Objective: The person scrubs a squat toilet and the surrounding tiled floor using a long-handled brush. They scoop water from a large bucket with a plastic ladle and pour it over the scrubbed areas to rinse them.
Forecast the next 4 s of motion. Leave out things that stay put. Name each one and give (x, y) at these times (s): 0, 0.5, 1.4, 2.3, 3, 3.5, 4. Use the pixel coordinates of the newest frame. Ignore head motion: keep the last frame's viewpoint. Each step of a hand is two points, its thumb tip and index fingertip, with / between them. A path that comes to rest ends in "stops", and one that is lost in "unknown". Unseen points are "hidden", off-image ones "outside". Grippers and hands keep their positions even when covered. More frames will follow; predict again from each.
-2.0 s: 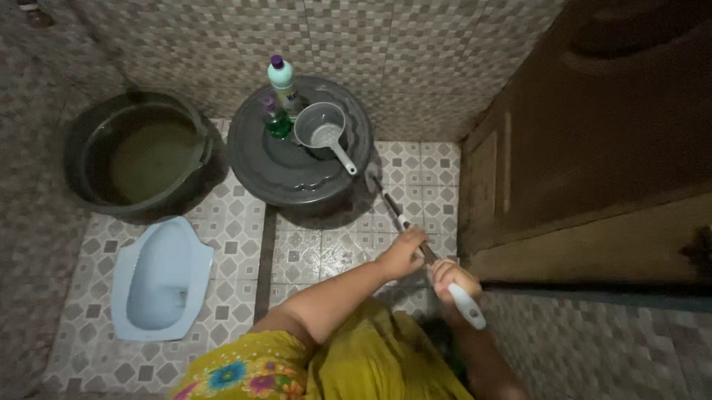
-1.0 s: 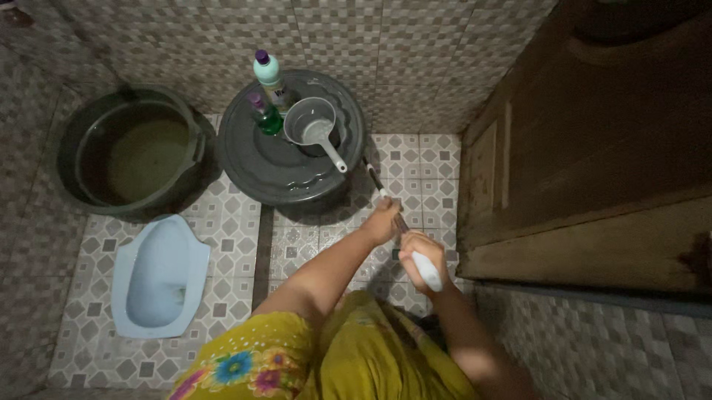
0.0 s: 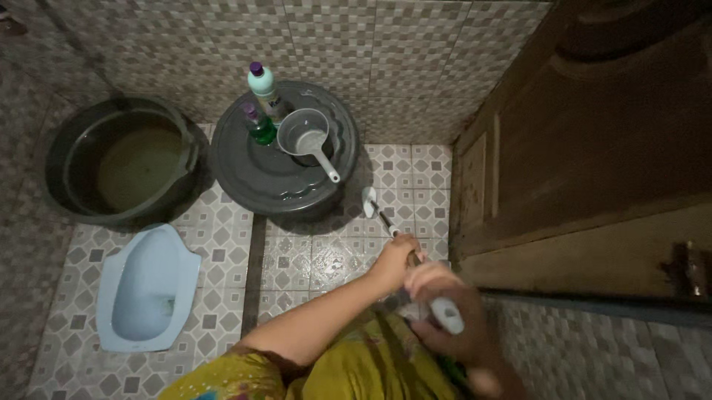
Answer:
long-handled white scrub brush: (408, 252) (409, 227) (420, 254) (433, 242) (454, 252) (472, 243) (477, 214)
left hand: (418, 260)/(418, 252) (416, 231)/(418, 216) (425, 258)/(422, 250) (436, 247)/(438, 236) (454, 266)/(447, 256) (468, 254)/(467, 246) (475, 232)/(475, 218)
right hand: (416, 305)/(423, 298) (409, 266)/(411, 267) (420, 299)/(425, 301) (431, 286)/(436, 288) (447, 292)/(451, 294) (475, 286)/(477, 288) (473, 261)/(478, 263)

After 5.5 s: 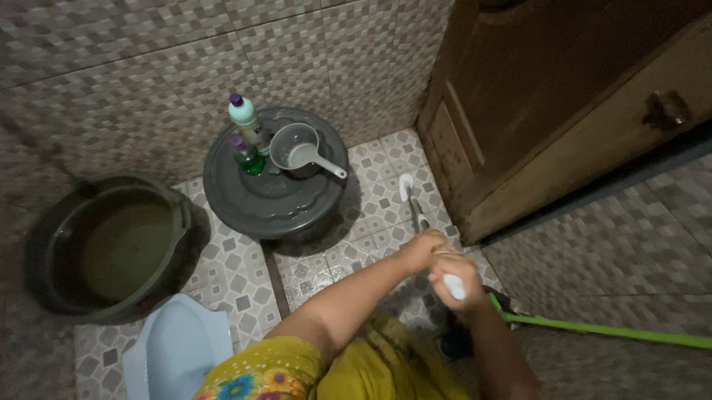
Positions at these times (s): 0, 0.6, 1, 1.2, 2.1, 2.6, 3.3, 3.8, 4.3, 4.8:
long-handled white scrub brush: (432, 240) (424, 263) (420, 259) (417, 282) (417, 266) (391, 232) (391, 257) (377, 284) (364, 258) (408, 279)
left hand: (445, 260)/(443, 255) (438, 281)/(439, 275) (438, 281)/(434, 276) (444, 295)/(437, 294) (436, 285)/(435, 279) (414, 252)/(413, 245) (416, 274)/(410, 271) (407, 296)/(394, 296) (379, 272)/(377, 262) (423, 286)/(422, 283)
right hand: (431, 280)/(440, 282) (427, 303)/(434, 307) (424, 307)/(433, 310) (430, 331)/(439, 332) (423, 322)/(442, 324) (398, 279)/(407, 278) (397, 307)/(408, 310) (383, 341)/(388, 339) (361, 313)/(371, 312) (423, 339)/(432, 337)

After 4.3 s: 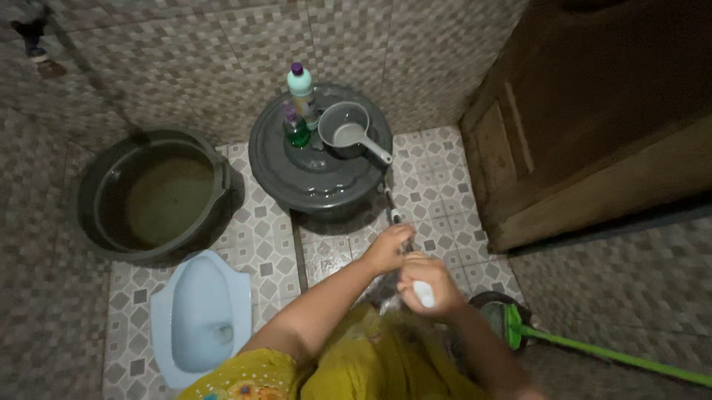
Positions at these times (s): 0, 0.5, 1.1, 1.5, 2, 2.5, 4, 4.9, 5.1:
long-handled white scrub brush: (404, 238) (447, 265) (523, 261) (508, 200) (480, 189) (468, 190) (496, 168) (530, 185) (544, 183)
left hand: (412, 254)/(411, 244) (456, 274)/(455, 271) (535, 276)/(528, 272) (505, 211)/(504, 204) (479, 205)/(473, 199) (467, 207)/(465, 201) (489, 184)/(497, 179) (513, 202)/(516, 198) (520, 206)/(528, 197)
right hand: (402, 292)/(412, 292) (465, 327)/(476, 327) (623, 320)/(619, 318) (580, 232)/(576, 235) (539, 221)/(544, 224) (515, 230)/(522, 231) (534, 197)/(540, 197) (570, 212)/(579, 214) (585, 216)/(594, 219)

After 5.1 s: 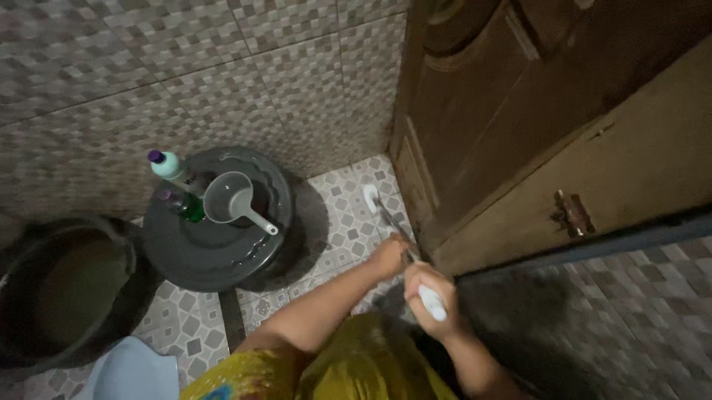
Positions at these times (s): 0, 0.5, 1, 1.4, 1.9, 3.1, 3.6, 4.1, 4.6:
long-handled white scrub brush: (404, 246) (419, 259) (409, 241) (476, 320) (426, 276) (388, 277) (396, 288) (349, 276) (275, 336)
left hand: (405, 260)/(412, 250) (419, 268)/(427, 261) (415, 255)/(423, 246) (479, 325)/(485, 316) (425, 282)/(430, 277) (398, 285)/(403, 281) (415, 293)/(408, 290) (364, 280)/(365, 272) (306, 325)/(299, 325)
right hand: (408, 292)/(413, 296) (428, 311)/(434, 310) (416, 288)/(422, 288) (511, 366)/(517, 371) (446, 332)/(454, 332) (416, 335)/(425, 337) (422, 343)/(427, 338) (363, 329)/(373, 330) (291, 305)/(304, 314)

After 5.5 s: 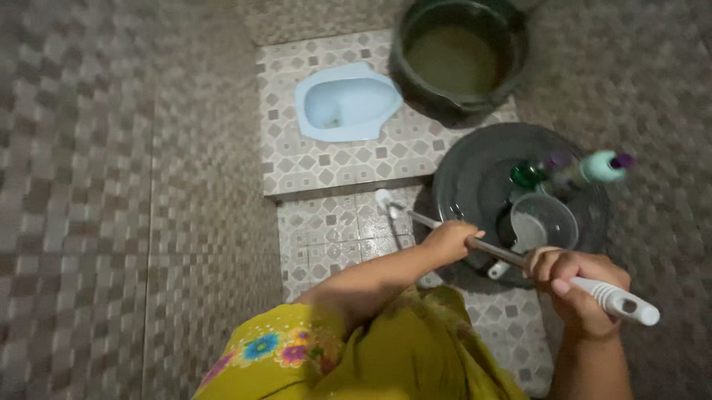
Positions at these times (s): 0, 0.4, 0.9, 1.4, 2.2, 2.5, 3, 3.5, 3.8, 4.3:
long-handled white scrub brush: (472, 241) (414, 212) (450, 168) (447, 177) (418, 183) (459, 170) (407, 219) (425, 238) (395, 236) (396, 243)
left hand: (468, 242)/(473, 236) (419, 205)/(415, 209) (450, 163)/(441, 175) (444, 172)/(441, 176) (408, 182)/(408, 182) (451, 177)/(452, 174) (404, 212)/(404, 213) (425, 222)/(426, 222) (393, 222)/(392, 226) (396, 223)/(394, 225)
right hand: (558, 284)/(558, 291) (478, 232)/(485, 232) (536, 170)/(544, 170) (537, 177)/(536, 176) (494, 183)/(500, 178) (546, 159)/(555, 156) (477, 239)/(483, 235) (506, 275)/(505, 273) (452, 275)/(461, 269) (463, 284)/(472, 279)

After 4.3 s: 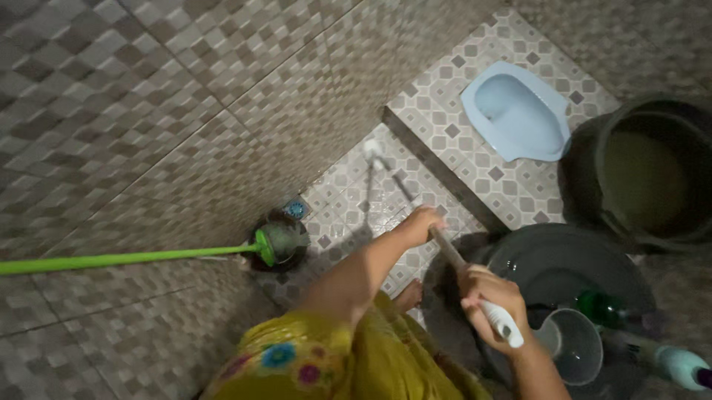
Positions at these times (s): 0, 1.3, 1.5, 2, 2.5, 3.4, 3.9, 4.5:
long-handled white scrub brush: (437, 234) (397, 266) (399, 279) (430, 304) (498, 382) (445, 320) (410, 323) (387, 295)
left hand: (440, 230)/(438, 228) (400, 258)/(403, 255) (405, 269)/(406, 270) (424, 294)/(426, 291) (485, 352)/(481, 351) (432, 299)/(432, 297) (404, 292)/(400, 291) (395, 271)/(386, 267)
right hand: (470, 301)/(479, 307) (464, 339)/(466, 336) (460, 360)/(472, 361) (491, 397)/(493, 391) outside outside outside (381, 396)/outside

